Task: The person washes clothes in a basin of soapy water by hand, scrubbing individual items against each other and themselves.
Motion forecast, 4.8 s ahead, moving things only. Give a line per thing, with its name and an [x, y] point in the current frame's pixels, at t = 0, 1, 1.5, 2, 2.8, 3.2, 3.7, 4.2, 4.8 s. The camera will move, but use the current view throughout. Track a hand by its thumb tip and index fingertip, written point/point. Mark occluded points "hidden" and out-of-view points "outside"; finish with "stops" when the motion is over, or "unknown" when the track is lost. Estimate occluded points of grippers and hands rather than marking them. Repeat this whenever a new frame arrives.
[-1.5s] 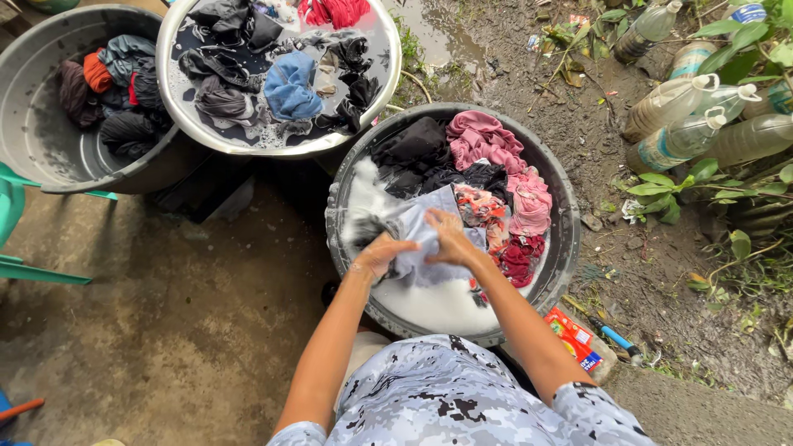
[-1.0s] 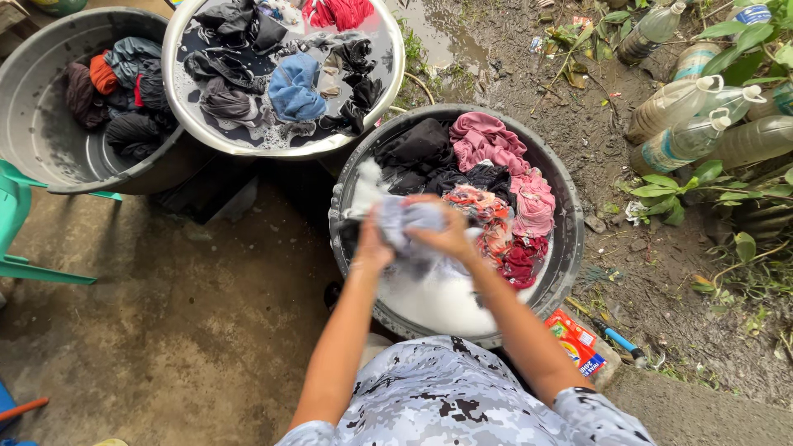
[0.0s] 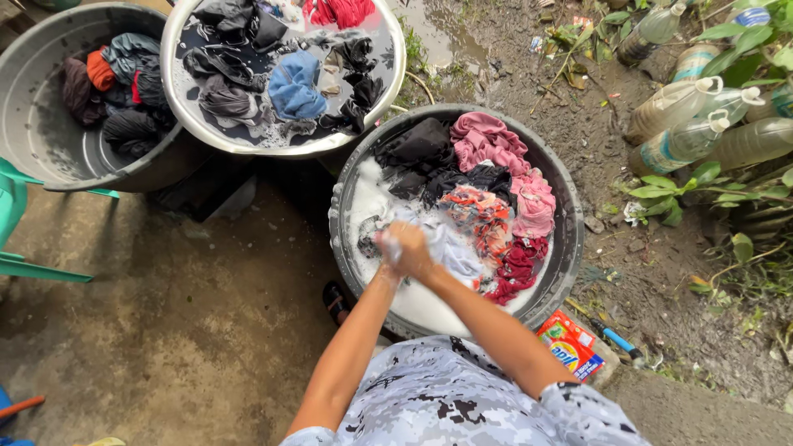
pale lavender garment with dark trim: [430, 248] [402, 230] [430, 246] [430, 241] [416, 239] [403, 232] [411, 243] [410, 222] [415, 212]
left hand: [401, 223]/[416, 220] [364, 205]/[386, 208] [390, 217]/[408, 226] [387, 213]/[402, 223] [390, 211]/[400, 211] [374, 215]/[396, 215] [378, 223]/[388, 218] [387, 237]/[389, 234] [394, 215]/[407, 217]
right hand: [387, 232]/[385, 221] [405, 226]/[405, 212] [395, 222]/[404, 220] [384, 206]/[391, 215] [389, 214]/[398, 217] [391, 213]/[393, 209] [410, 180]/[417, 179] [425, 264]/[436, 236] [400, 219]/[401, 212]

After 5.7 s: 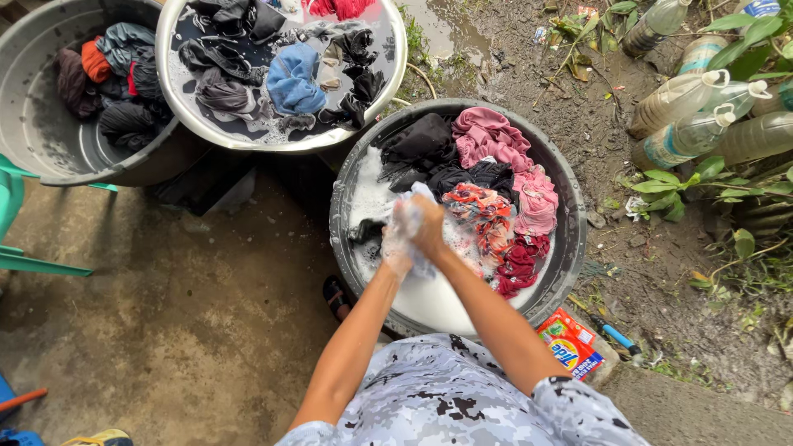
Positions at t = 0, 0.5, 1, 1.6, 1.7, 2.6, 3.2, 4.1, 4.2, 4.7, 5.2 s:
pale lavender garment with dark trim: [409, 225] [416, 231] [393, 230] [384, 220] [397, 225] [407, 217] [413, 221] [407, 232] [405, 225] [407, 242] [405, 229]
left hand: [396, 210]/[410, 206] [400, 213]/[410, 214] [339, 221]/[356, 219] [329, 213]/[355, 204] [366, 205]/[386, 203] [397, 215]/[406, 211] [419, 258]/[412, 255] [388, 214]/[408, 216] [388, 213]/[406, 217] [396, 210]/[406, 224] [389, 207]/[397, 219]
right hand: [396, 208]/[403, 209] [405, 200]/[412, 195] [437, 195]/[453, 174] [436, 245]/[436, 218] [406, 233]/[408, 221] [387, 226]/[388, 227] [436, 260]/[434, 215] [397, 216]/[404, 218] [398, 221]/[402, 214] [398, 203]/[403, 202] [397, 226]/[397, 216]

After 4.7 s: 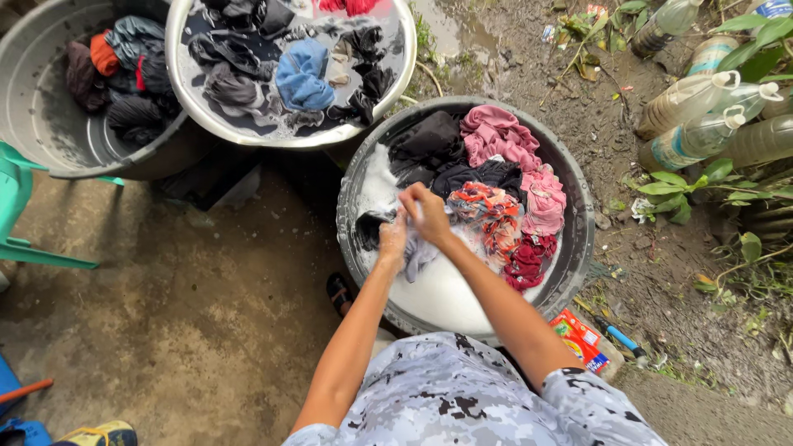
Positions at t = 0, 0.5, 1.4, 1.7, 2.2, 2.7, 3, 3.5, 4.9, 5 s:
pale lavender garment with dark trim: [411, 242] [410, 229] [398, 208] [414, 216] [411, 236] [412, 242] [419, 229] [421, 225] [412, 221] [411, 231]
left hand: [401, 209]/[411, 224] [394, 206]/[401, 218] [356, 207]/[373, 209] [404, 239]/[411, 235] [387, 217]/[410, 212] [398, 214]/[412, 217] [338, 214]/[374, 210] [416, 250]/[419, 240] [401, 224]/[419, 231] [408, 220]/[411, 244]
right hand: [403, 202]/[408, 201] [403, 226]/[403, 215] [439, 217]/[460, 174] [432, 239]/[435, 217] [378, 245]/[389, 237] [419, 227]/[425, 225] [487, 198]/[485, 198] [445, 268]/[434, 222] [399, 222]/[404, 228] [416, 202]/[418, 208]

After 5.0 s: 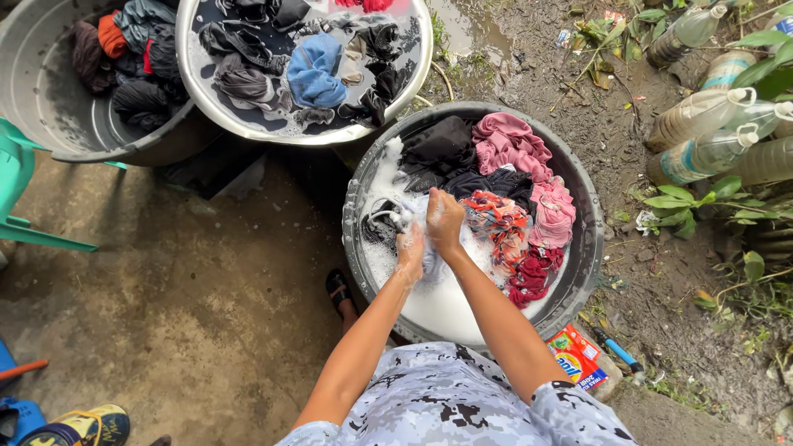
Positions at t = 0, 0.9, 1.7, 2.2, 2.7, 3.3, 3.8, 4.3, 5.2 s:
pale lavender garment with dark trim: [416, 229] [423, 226] [414, 223] [418, 218] [412, 229] [402, 235] [393, 236] [409, 236] [386, 229]
left hand: [414, 217]/[415, 241] [415, 232]/[421, 216] [397, 213]/[411, 213] [393, 207]/[408, 206] [396, 225]/[399, 213] [392, 230]/[389, 206] [425, 225]/[416, 218] [397, 241]/[415, 221] [412, 214]/[426, 213]
right hand: [425, 201]/[426, 207] [429, 250]/[424, 219] [407, 212]/[402, 216] [410, 202]/[416, 203] [431, 201]/[427, 195] [434, 237]/[438, 230] [432, 235]/[428, 220] [459, 241]/[461, 230] [409, 232]/[408, 227]

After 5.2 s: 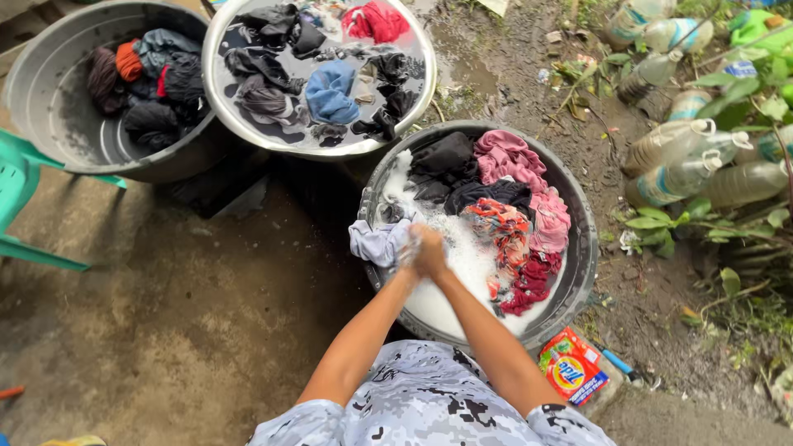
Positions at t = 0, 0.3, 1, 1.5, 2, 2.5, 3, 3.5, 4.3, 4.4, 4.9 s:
pale lavender garment with dark trim: [387, 243] [394, 243] [377, 243] [379, 244] [400, 239] [429, 224] [435, 237] [422, 241] [433, 248] [433, 260] [426, 239]
left hand: [411, 229]/[423, 228] [395, 199]/[403, 207] [412, 222]/[419, 224] [405, 218]/[418, 220] [431, 256]/[415, 250] [424, 196]/[416, 194] [421, 216]/[430, 221] [413, 203]/[406, 212] [433, 225]/[432, 229] [433, 229]/[431, 232] [423, 257]/[416, 244]
right hand: [409, 244]/[409, 239] [432, 258]/[433, 241] [413, 213]/[419, 219] [417, 214]/[418, 221] [466, 192]/[456, 199] [450, 255]/[452, 230] [414, 235]/[422, 239] [427, 251]/[439, 220] [419, 240]/[421, 239] [421, 242]/[427, 239] [423, 290]/[439, 247]

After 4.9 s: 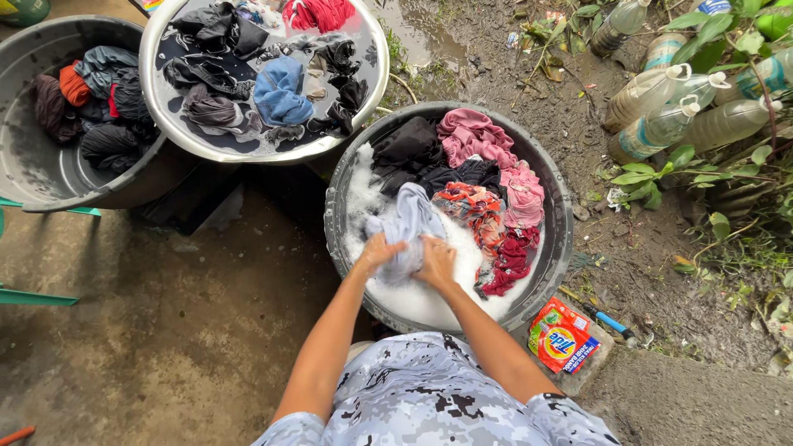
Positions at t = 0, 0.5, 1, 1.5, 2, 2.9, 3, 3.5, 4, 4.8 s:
pale lavender garment with dark trim: [406, 230] [410, 236] [410, 237] [411, 221] [391, 220] [418, 230] [420, 225] [411, 227] [419, 229] [417, 231]
left hand: [405, 249]/[396, 237] [382, 211]/[404, 210] [410, 217]/[408, 216] [403, 267]/[388, 244] [342, 193]/[356, 188] [401, 207]/[408, 217] [401, 206]/[405, 219] [391, 184]/[389, 176] [398, 201]/[413, 205] [404, 208]/[399, 209]
right hand: [410, 282]/[420, 236] [407, 242]/[410, 224] [405, 236]/[417, 231] [420, 262]/[418, 228] [436, 230]/[435, 211] [416, 199]/[424, 204] [424, 187]/[442, 190] [417, 234]/[428, 200] [385, 234]/[389, 223] [418, 189]/[430, 183]

